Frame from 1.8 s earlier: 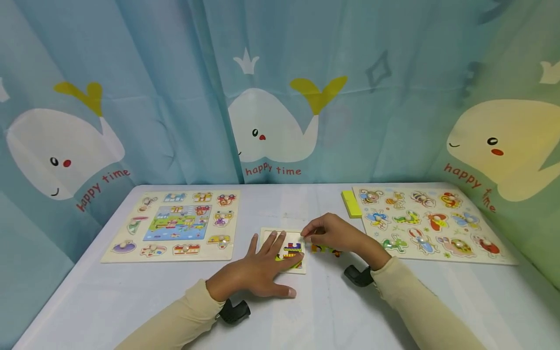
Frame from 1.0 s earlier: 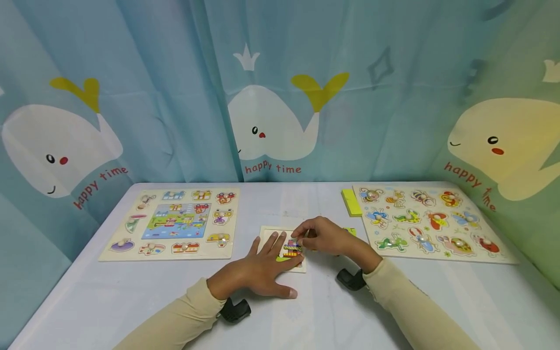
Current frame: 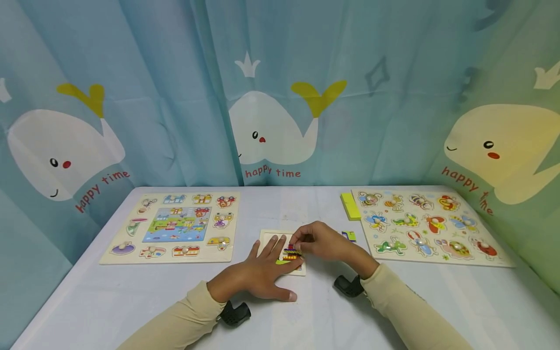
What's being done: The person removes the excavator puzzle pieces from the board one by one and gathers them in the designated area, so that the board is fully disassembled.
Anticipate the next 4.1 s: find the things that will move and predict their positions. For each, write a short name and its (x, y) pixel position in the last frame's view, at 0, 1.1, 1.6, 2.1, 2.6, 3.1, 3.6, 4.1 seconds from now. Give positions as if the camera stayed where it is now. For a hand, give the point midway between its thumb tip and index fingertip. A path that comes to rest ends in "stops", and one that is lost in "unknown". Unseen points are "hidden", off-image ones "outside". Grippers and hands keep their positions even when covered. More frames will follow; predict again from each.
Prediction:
purple striped jigsaw piece: (291, 251) (312, 245) (329, 243) (342, 245) (348, 248) stops
right hand: (305, 248) (322, 239) (340, 238) (356, 239) (361, 244) (359, 240) (341, 234) (319, 236)

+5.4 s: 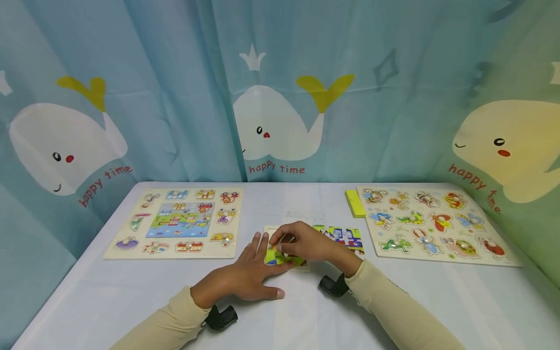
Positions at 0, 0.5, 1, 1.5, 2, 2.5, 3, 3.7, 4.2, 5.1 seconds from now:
green and blue corner jigsaw piece: (272, 258) (273, 256) (280, 249) (300, 245) (318, 252) (324, 264) stops
right hand: (286, 247) (284, 250) (292, 239) (312, 237) (329, 244) (333, 256) (335, 255) (316, 246) (301, 252) (299, 253)

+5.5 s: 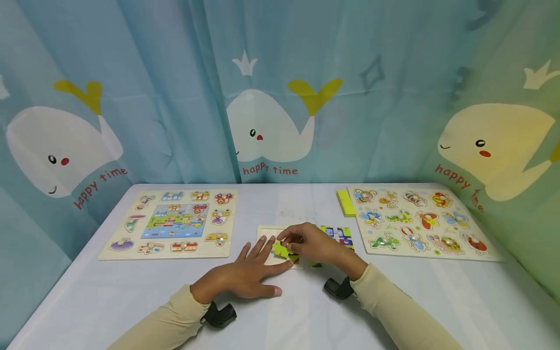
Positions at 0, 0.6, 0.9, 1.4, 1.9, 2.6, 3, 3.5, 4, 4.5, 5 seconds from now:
lime green edge jigsaw piece: (281, 251) (299, 243) (313, 247) (325, 253) (330, 259) stops
right hand: (294, 245) (310, 236) (324, 241) (337, 249) (341, 254) (339, 244) (325, 241) (306, 244) (305, 249) (304, 245) (301, 251)

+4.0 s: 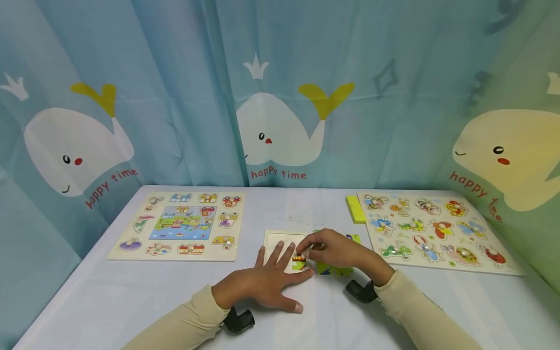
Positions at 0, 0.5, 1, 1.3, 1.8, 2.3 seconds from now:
green and orange corner jigsaw piece: (298, 262) (299, 261) (298, 261) (303, 256) (317, 257) (342, 264)
right hand: (313, 254) (311, 251) (309, 256) (313, 249) (328, 250) (351, 258)

